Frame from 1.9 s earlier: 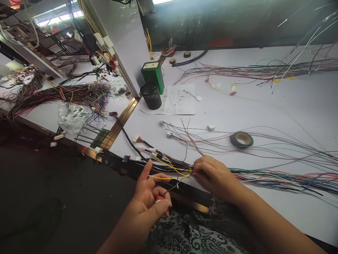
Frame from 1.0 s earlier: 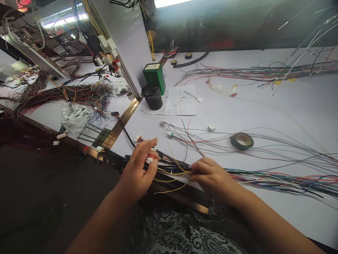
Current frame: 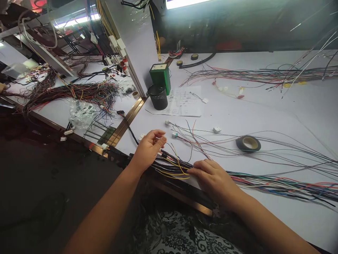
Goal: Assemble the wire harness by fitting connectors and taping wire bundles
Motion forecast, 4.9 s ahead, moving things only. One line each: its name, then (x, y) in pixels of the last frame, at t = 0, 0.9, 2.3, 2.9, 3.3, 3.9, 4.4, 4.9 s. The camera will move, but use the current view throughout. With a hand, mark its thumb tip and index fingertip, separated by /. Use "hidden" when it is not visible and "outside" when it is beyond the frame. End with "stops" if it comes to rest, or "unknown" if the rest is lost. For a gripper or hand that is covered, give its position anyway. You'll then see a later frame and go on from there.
small white and orange connector: (158, 140) (163, 142) (158, 150) (160, 148) (159, 156) (164, 159) stops
multicolored wire harness: (234, 178) (234, 182) (239, 183) (230, 181) stops
left hand: (165, 139)/(165, 135) (167, 138)/(167, 135) (165, 151)/(165, 145) (158, 150)/(160, 143) (157, 152)/(160, 156) (162, 158)/(164, 161) (166, 162)/(167, 160) (166, 160)/(165, 160)
right hand: (198, 175)/(188, 173) (187, 192)/(183, 192) (190, 180)/(185, 177) (185, 171)/(175, 165) (176, 166)/(172, 166) (177, 166)/(176, 169) (175, 166)/(174, 168) (173, 166)/(170, 168)

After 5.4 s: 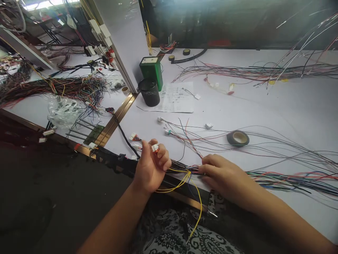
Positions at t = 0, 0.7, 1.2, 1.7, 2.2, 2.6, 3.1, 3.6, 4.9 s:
left hand: (151, 143)/(159, 145) (185, 171)/(189, 167) (182, 168)/(187, 159) (184, 173)/(185, 169) (184, 175)/(182, 178) (184, 163)/(186, 165) (184, 159)/(186, 159) (185, 158)/(186, 157) (179, 155)/(186, 151)
right hand: (207, 173)/(200, 173) (216, 171)/(208, 174) (203, 172)/(204, 176) (216, 170)/(215, 172) (230, 169)/(234, 174) (229, 163)/(226, 168) (208, 173)/(204, 175) (189, 187)/(183, 184) (184, 186)/(187, 189)

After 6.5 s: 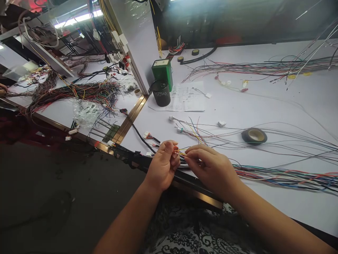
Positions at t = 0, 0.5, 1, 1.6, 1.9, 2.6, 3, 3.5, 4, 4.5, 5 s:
small white and orange connector: (175, 148) (176, 150) (182, 154) (167, 147) (188, 178) (167, 157) (167, 151) (166, 146) (164, 147) (182, 141) (173, 153)
multicolored wire harness: (240, 171) (240, 171) (240, 171) (240, 171) (240, 171) (240, 171) (240, 171) (241, 166) (239, 164) (242, 169) (241, 171)
left hand: (169, 141)/(175, 145) (170, 143)/(176, 149) (179, 152)/(181, 155) (171, 147)/(176, 144) (198, 189)/(204, 185) (173, 160)/(180, 157) (176, 153)/(175, 144) (174, 146)/(174, 144) (171, 148)/(171, 146) (193, 144)/(195, 143) (177, 153)/(182, 154)
right hand: (189, 158)/(189, 161) (190, 159)/(190, 163) (188, 161)/(187, 163) (199, 173)/(193, 173) (231, 151)/(230, 156) (223, 148)/(221, 146) (244, 137)/(239, 133) (220, 160)/(214, 160) (208, 155)/(208, 161) (207, 191)/(202, 190) (263, 170)/(255, 147)

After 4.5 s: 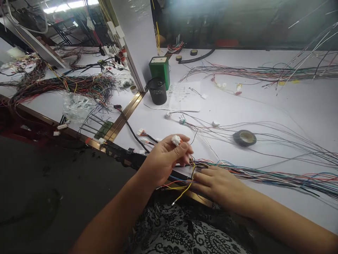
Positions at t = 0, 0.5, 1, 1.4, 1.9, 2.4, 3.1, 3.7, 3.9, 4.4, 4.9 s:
small white and orange connector: (176, 140) (166, 152) (164, 150) (166, 151) (169, 154) (170, 153) (170, 156) (172, 157) (173, 157) (175, 154) (176, 153)
left hand: (186, 144)/(188, 143) (170, 152)/(175, 154) (164, 151)/(166, 147) (166, 152)/(168, 149) (169, 155)/(170, 151) (167, 155)/(169, 147) (167, 155)/(172, 156) (169, 157)/(175, 158) (172, 158)/(177, 159) (176, 156)/(175, 150) (174, 156)/(175, 152)
right hand: (198, 190)/(193, 189) (251, 171)/(245, 148) (181, 151)/(178, 152) (183, 154)/(182, 156) (186, 158)/(182, 160) (186, 158)/(185, 161) (186, 163)/(186, 166) (185, 165)/(182, 168) (184, 165)/(180, 165) (198, 145)/(187, 132) (183, 154)/(175, 150)

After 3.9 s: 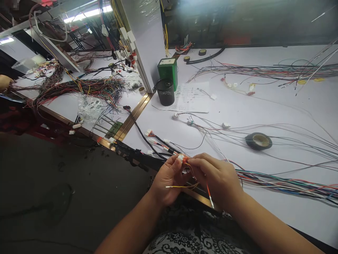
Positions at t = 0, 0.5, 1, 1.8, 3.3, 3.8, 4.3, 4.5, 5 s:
small white and orange connector: (182, 158) (184, 155) (184, 154) (180, 155) (176, 155) (194, 185) (190, 183) (191, 181) (176, 154)
left hand: (181, 159)/(186, 160) (185, 157)/(184, 151) (182, 157)/(184, 153) (179, 155)/(181, 151) (171, 155)/(176, 151) (191, 185)/(199, 181) (189, 179)/(197, 180) (193, 180)/(200, 180) (174, 155)/(176, 150)
right hand: (193, 167)/(189, 166) (208, 146)/(196, 133) (192, 155)/(183, 151) (195, 160)/(196, 163) (237, 153)/(231, 149) (216, 168)/(210, 169) (213, 162)/(214, 166) (211, 158)/(211, 162) (190, 166)/(189, 168)

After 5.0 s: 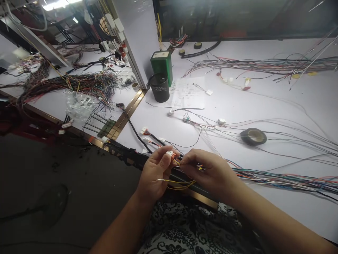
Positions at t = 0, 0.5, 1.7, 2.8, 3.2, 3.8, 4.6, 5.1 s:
left hand: (168, 155)/(170, 149) (172, 157)/(175, 153) (189, 163)/(193, 162) (173, 149)/(173, 151) (172, 150)/(170, 154) (172, 146)/(170, 148) (171, 158)/(171, 151) (174, 162)/(171, 156)
right hand: (185, 166)/(184, 168) (196, 149)/(195, 151) (216, 160)/(211, 162) (209, 165)/(200, 159) (206, 166)/(201, 165) (207, 159)/(203, 155) (182, 161)/(183, 165) (182, 160)/(181, 163)

